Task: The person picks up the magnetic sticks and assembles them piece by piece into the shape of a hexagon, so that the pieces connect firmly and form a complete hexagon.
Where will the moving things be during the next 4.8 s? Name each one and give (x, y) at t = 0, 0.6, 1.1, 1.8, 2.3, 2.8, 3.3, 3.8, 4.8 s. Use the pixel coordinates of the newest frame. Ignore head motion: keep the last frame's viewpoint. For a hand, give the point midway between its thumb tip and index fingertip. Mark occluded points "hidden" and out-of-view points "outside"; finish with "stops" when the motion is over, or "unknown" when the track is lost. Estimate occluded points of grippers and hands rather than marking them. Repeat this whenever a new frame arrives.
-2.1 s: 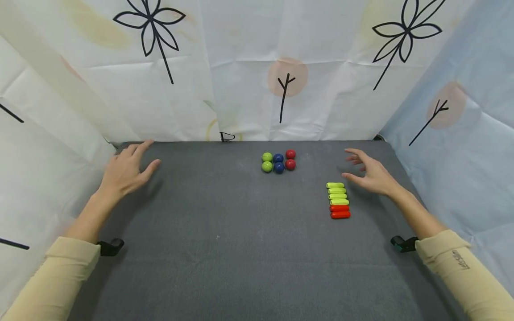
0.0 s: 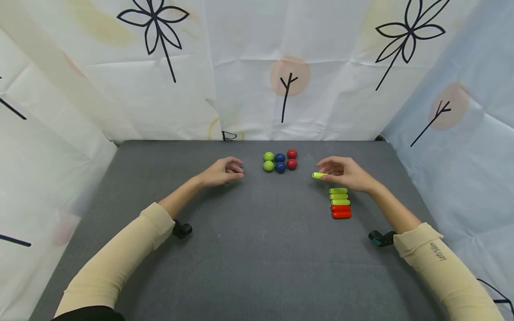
yellow magnetic stick: (320, 176) (308, 176) (304, 177) (301, 176) (297, 177) (293, 178) (282, 180) (275, 184) (256, 187)
green magnetic ball: (268, 166) (268, 166) (268, 166) (271, 170) (270, 173) (267, 178) (264, 182) (261, 187) (242, 189)
left hand: (242, 170) (261, 165) (265, 165) (271, 167) (269, 170) (266, 174) (264, 179) (263, 183) (254, 188)
right hand: (320, 173) (308, 174) (303, 173) (300, 174) (296, 174) (292, 175) (281, 178) (273, 182) (276, 162)

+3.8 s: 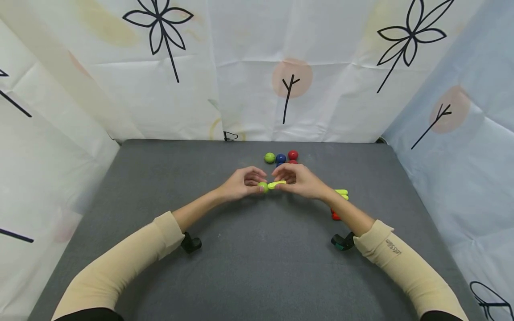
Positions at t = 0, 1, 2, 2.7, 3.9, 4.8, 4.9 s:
yellow magnetic stick: (276, 185) (258, 187) (253, 191) (253, 191) (249, 191) (245, 193) (244, 193)
green magnetic ball: (263, 187) (243, 189) (237, 200) (237, 200) (236, 201) stops
green magnetic ball: (270, 158) (270, 158) (269, 158) (270, 156) (259, 187) (256, 187) (254, 187)
left hand: (264, 183) (255, 188) (252, 188) (251, 188) (249, 187) (253, 184) (252, 183)
right hand: (274, 183) (278, 162) (267, 154) (266, 156) (256, 189) (270, 183) (280, 180)

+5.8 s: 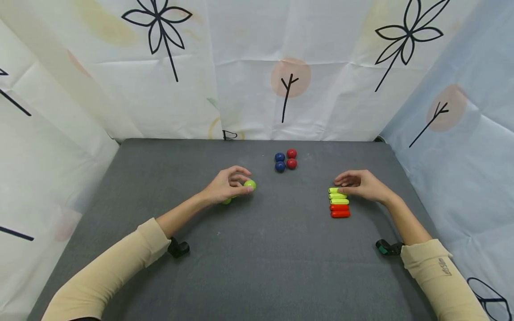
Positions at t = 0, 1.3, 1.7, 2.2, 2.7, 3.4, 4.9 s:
green magnetic ball: (226, 202) (223, 202) (225, 203) (223, 205) (221, 204) hidden (215, 206)
yellow magnetic stick: (337, 190) (286, 183) (265, 186) (263, 186) (260, 186) (256, 187) (255, 186)
blue magnetic ball: (279, 167) (279, 167) hidden hidden hidden (280, 166) (270, 183)
right hand: (338, 188) (287, 182) (265, 185) (262, 185) (273, 173) (279, 165) (268, 185)

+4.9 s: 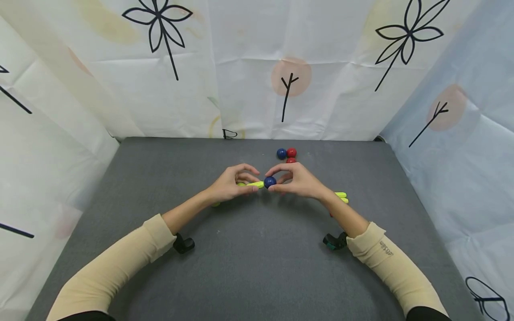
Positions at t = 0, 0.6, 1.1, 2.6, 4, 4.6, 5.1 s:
green magnetic ball: (215, 205) (215, 204) (210, 208) hidden hidden hidden (198, 196)
blue magnetic ball: (270, 182) (268, 181) (263, 183) (258, 184) (261, 187) (257, 185) (251, 184)
yellow magnetic stick: (341, 194) (341, 194) (341, 194) (337, 195) (276, 185) (272, 183) (267, 184)
right hand: (268, 184) (269, 182) (270, 183) (336, 193) (273, 186) (272, 183) (280, 164)

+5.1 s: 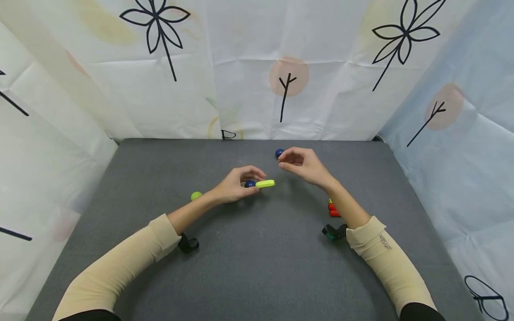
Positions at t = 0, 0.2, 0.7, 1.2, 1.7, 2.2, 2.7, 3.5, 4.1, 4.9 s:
green magnetic ball: (197, 197) (196, 198) (196, 198) (196, 197) (196, 196) (194, 197) (192, 196) (187, 195) stops
blue magnetic ball: (279, 153) (279, 153) (280, 153) (281, 154) (278, 149) (279, 169) (276, 180) (270, 180) (270, 183) (268, 183)
right hand: (279, 164) (283, 154) (278, 149) (278, 153) (275, 150) (277, 171) (274, 182) (273, 181) (288, 179) (335, 197)

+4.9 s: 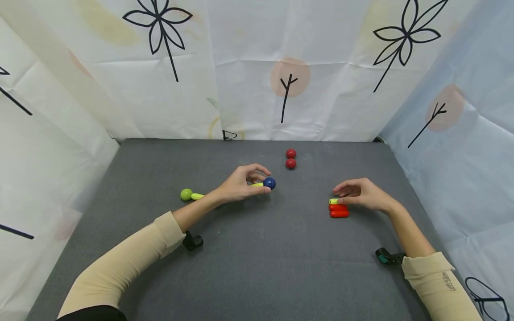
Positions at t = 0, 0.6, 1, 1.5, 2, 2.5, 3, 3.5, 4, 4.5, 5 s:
blue magnetic ball: (269, 184) (269, 185) (269, 185) (270, 185) (267, 185) (262, 185) (258, 186) stops
yellow magnetic stick: (336, 202) (334, 195) (311, 189) (288, 185) (283, 184) (277, 184) stops
red magnetic ball: (291, 164) (291, 164) (291, 164) (291, 164) (291, 164) (291, 164) (291, 164) (289, 167) (289, 172) (290, 179) (289, 182)
right hand: (336, 197) (335, 195) (314, 190) (288, 184) (281, 183) (280, 182) (292, 164) (288, 167) (286, 174) (288, 182) (285, 185)

